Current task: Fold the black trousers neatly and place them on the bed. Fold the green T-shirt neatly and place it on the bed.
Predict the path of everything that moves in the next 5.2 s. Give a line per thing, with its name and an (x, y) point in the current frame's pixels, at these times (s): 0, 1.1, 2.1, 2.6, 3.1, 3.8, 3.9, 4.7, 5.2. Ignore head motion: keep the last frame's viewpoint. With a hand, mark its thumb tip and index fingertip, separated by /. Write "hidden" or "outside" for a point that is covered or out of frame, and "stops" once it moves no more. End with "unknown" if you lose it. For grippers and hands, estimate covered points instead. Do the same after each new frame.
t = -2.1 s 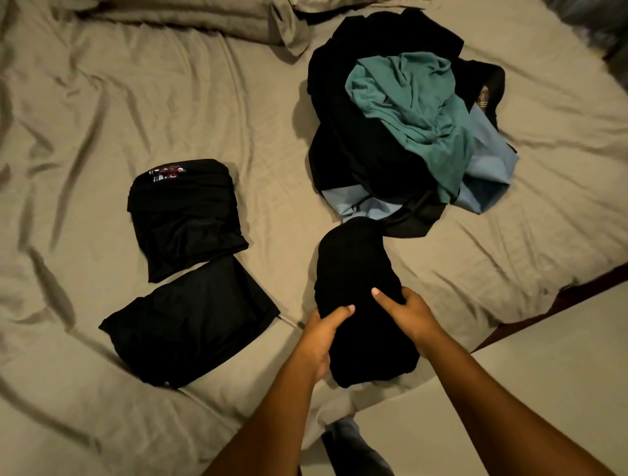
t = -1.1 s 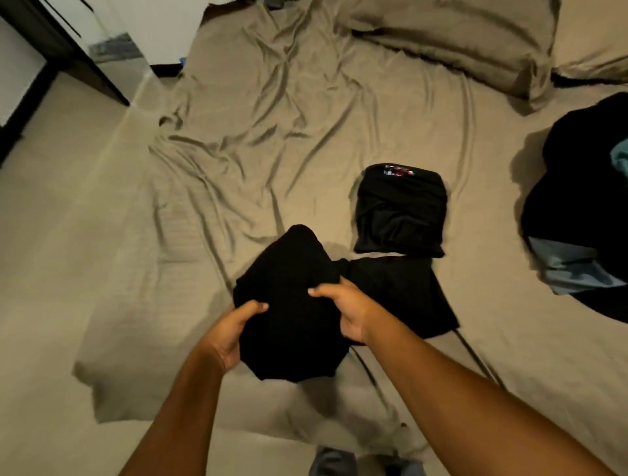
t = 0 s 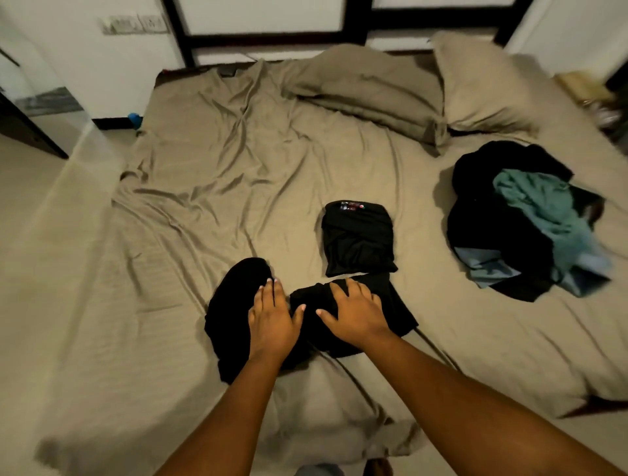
green T-shirt: (545, 206) (545, 206) outside outside outside outside outside outside outside
left hand: (301, 302)/(274, 280) (564, 245)/(541, 221) outside outside outside outside outside unknown
right hand: (319, 308)/(334, 282) (554, 241)/(552, 227) outside outside unknown

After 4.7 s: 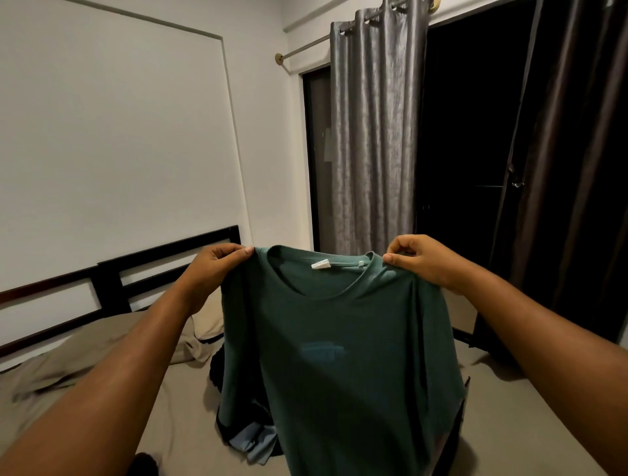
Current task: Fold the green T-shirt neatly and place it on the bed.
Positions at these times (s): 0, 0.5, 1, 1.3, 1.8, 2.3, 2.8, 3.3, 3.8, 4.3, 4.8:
green T-shirt: (339, 368) (325, 361) (330, 361) (317, 377) (309, 396) (287, 374) (170, 448) (115, 393) (75, 378) outside outside
left hand: (251, 248)/(259, 255) (253, 245)/(253, 250) (248, 254)/(242, 261) (236, 270)/(229, 274) (209, 308)/(200, 316) (129, 299)/(120, 313) outside outside outside outside outside
right hand: (383, 254)/(386, 260) (378, 259)/(382, 268) (372, 243)/(383, 261) (367, 280)/(379, 285) (365, 279)/(365, 282) (338, 254)/(344, 260) (178, 294)/(194, 307) (138, 252)/(140, 253) (135, 341)/(144, 344) outside outside

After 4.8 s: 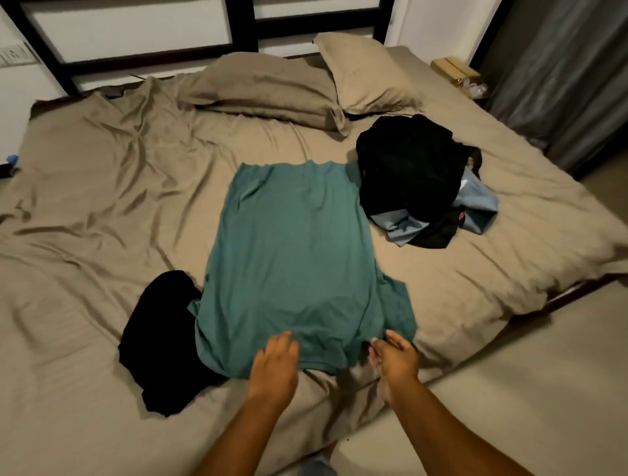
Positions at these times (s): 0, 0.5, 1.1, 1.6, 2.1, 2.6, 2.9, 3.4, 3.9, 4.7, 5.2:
green T-shirt: (292, 267) (292, 267) (297, 261) (299, 259) (292, 263) (290, 262) (289, 262) (290, 262) (288, 262) (294, 257) (299, 245)
left hand: (299, 370)/(302, 345) (367, 368)/(360, 356) (391, 362)/(382, 349) (368, 339)/(371, 342) (374, 351)/(376, 364) (355, 309)/(339, 310) (326, 309)/(327, 311) (327, 295)/(317, 300) (311, 304)/(315, 306) (208, 355)/(202, 368) (277, 330)/(278, 314)
right hand: (370, 344)/(379, 337) (394, 322)/(397, 336) (428, 302)/(420, 300) (364, 262)/(363, 251) (361, 311)/(348, 291) (338, 295)/(332, 291) (355, 275)/(351, 266) (344, 279)/(344, 265) (326, 255)/(324, 255) (253, 333)/(243, 317) (256, 298)/(264, 297)

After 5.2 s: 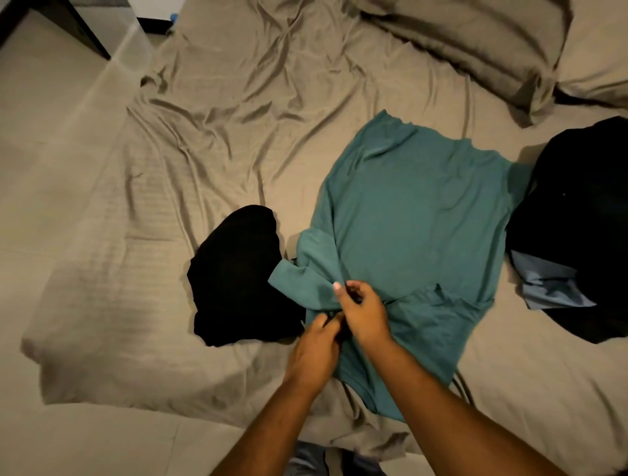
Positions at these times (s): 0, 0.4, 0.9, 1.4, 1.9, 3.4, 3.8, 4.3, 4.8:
green T-shirt: (407, 250) (408, 252) (408, 256) (409, 264) (401, 262) (408, 266) (408, 249) (425, 239) (419, 238)
left hand: (337, 335)/(345, 315) (336, 334)/(338, 322) (341, 343)/(354, 322) (302, 361)/(309, 345) (265, 350)/(263, 337) (354, 216)/(334, 204) (344, 192)/(337, 198) (394, 201)/(393, 195) (391, 212)/(392, 187)
right hand: (332, 288)/(339, 288) (312, 296)/(311, 286) (402, 273)/(398, 274) (397, 289)/(405, 293) (377, 320)/(390, 320) (398, 214)/(406, 187) (386, 194)/(385, 168) (384, 200)/(387, 176) (408, 159)/(399, 166)

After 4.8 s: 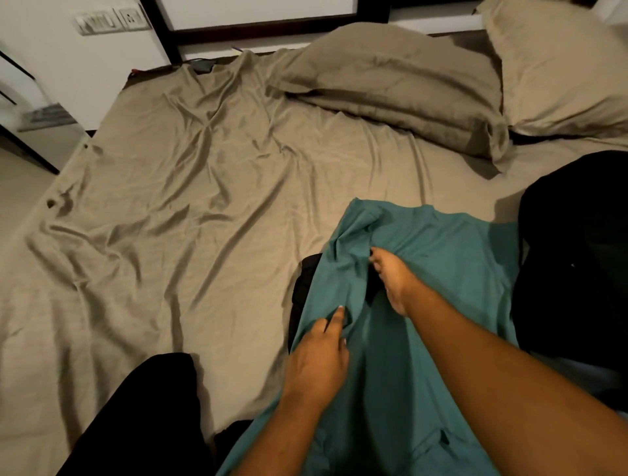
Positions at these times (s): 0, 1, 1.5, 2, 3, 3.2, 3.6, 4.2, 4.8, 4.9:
green T-shirt: (397, 353) (398, 369) (392, 388) (386, 396) (379, 380) (377, 376) (378, 382) (376, 384) (371, 429) (371, 429)
left hand: (346, 333)/(342, 296) (384, 371)/(360, 316) (391, 371)/(370, 320) (523, 455)/(491, 430) (498, 435)/(478, 464) (458, 435)/(453, 470) (455, 430)/(453, 469) (462, 459)/outside outside/(411, 475) outside
right hand: (357, 249)/(352, 255) (376, 228)/(379, 225) (428, 279)/(447, 271) (495, 351)/(504, 345) (448, 253)/(451, 229) (457, 282)/(461, 267) (434, 293)/(443, 289) (413, 267)/(412, 264) (454, 407)/(471, 388) (456, 465)/(475, 448)

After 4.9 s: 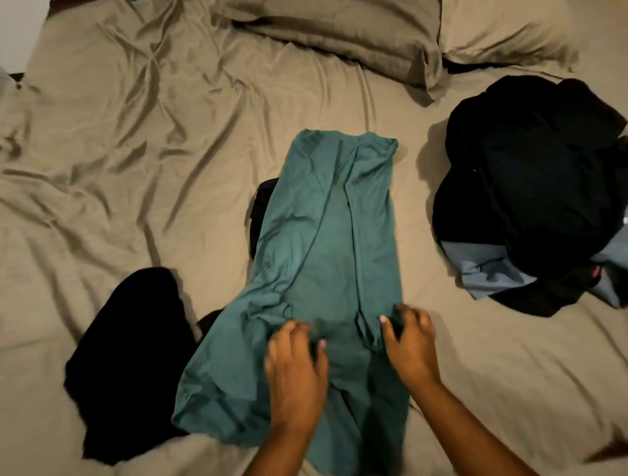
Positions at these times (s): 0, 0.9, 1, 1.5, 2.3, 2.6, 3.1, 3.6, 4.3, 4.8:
green T-shirt: (316, 304) (316, 322) (318, 319) (332, 290) (326, 260) (327, 255) (329, 258) (321, 293) (319, 310) (320, 329)
left hand: (319, 344)/(308, 329) (185, 410)/(179, 392) (189, 410)/(178, 385) (303, 232)/(293, 199) (309, 147)/(295, 159) (305, 150)/(303, 158) (289, 144)/(285, 135) (262, 206)/(263, 202) (273, 244)/(258, 246) (219, 446)/(237, 374)
right hand: (383, 323)/(399, 312) (389, 402)/(398, 403) (385, 403)/(400, 405) (391, 229)/(397, 214) (384, 136)/(376, 155) (376, 163)/(374, 165) (388, 162)/(391, 153) (400, 251)/(400, 242) (407, 256)/(408, 263) outside/(362, 420)

